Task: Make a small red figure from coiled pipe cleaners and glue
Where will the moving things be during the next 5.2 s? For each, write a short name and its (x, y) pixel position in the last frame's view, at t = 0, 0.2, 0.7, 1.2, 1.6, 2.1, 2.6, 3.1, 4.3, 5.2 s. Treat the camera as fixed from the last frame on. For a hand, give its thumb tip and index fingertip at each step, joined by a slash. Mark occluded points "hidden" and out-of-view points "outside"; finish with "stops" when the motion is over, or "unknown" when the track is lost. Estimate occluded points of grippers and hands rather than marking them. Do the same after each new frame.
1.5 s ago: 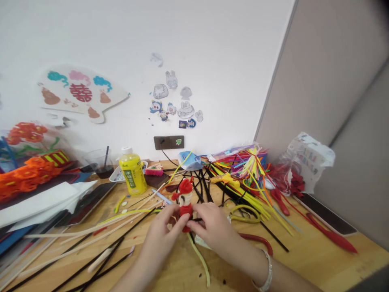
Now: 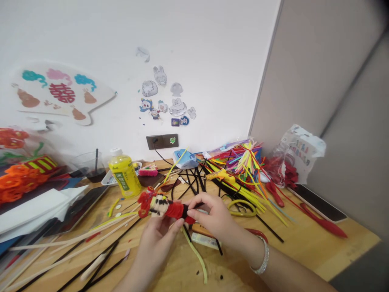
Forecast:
red pipe cleaner figure: (171, 209) (170, 211) (171, 213) (169, 216) (167, 213) (169, 210) (178, 204) (194, 189) (170, 205) (170, 205)
left hand: (184, 218)/(180, 209) (186, 219)/(180, 208) (186, 222)/(181, 208) (186, 219)/(179, 207) (183, 212)/(187, 213) (184, 213)/(184, 215) (176, 209)/(176, 219) (175, 206)/(176, 217) (182, 216)/(183, 209) (179, 214)/(179, 210)
right hand: (189, 212)/(188, 212) (187, 216)/(186, 217) (186, 212)/(188, 203) (188, 214)/(193, 207) (185, 217)/(186, 219) (185, 210)/(182, 207) (186, 208)/(181, 209) (197, 195)/(193, 196) (185, 215)/(182, 215) (188, 216)/(183, 219)

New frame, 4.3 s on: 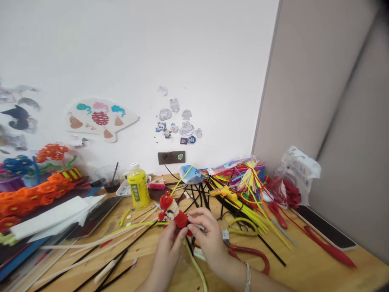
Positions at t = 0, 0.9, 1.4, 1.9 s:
left hand: (187, 226)/(188, 221) (185, 225)/(185, 222) (185, 226)/(185, 223) (185, 230)/(180, 225)
right hand: (190, 226)/(187, 225) (193, 226)/(188, 228) (193, 224)/(188, 226) (212, 196)/(211, 193)

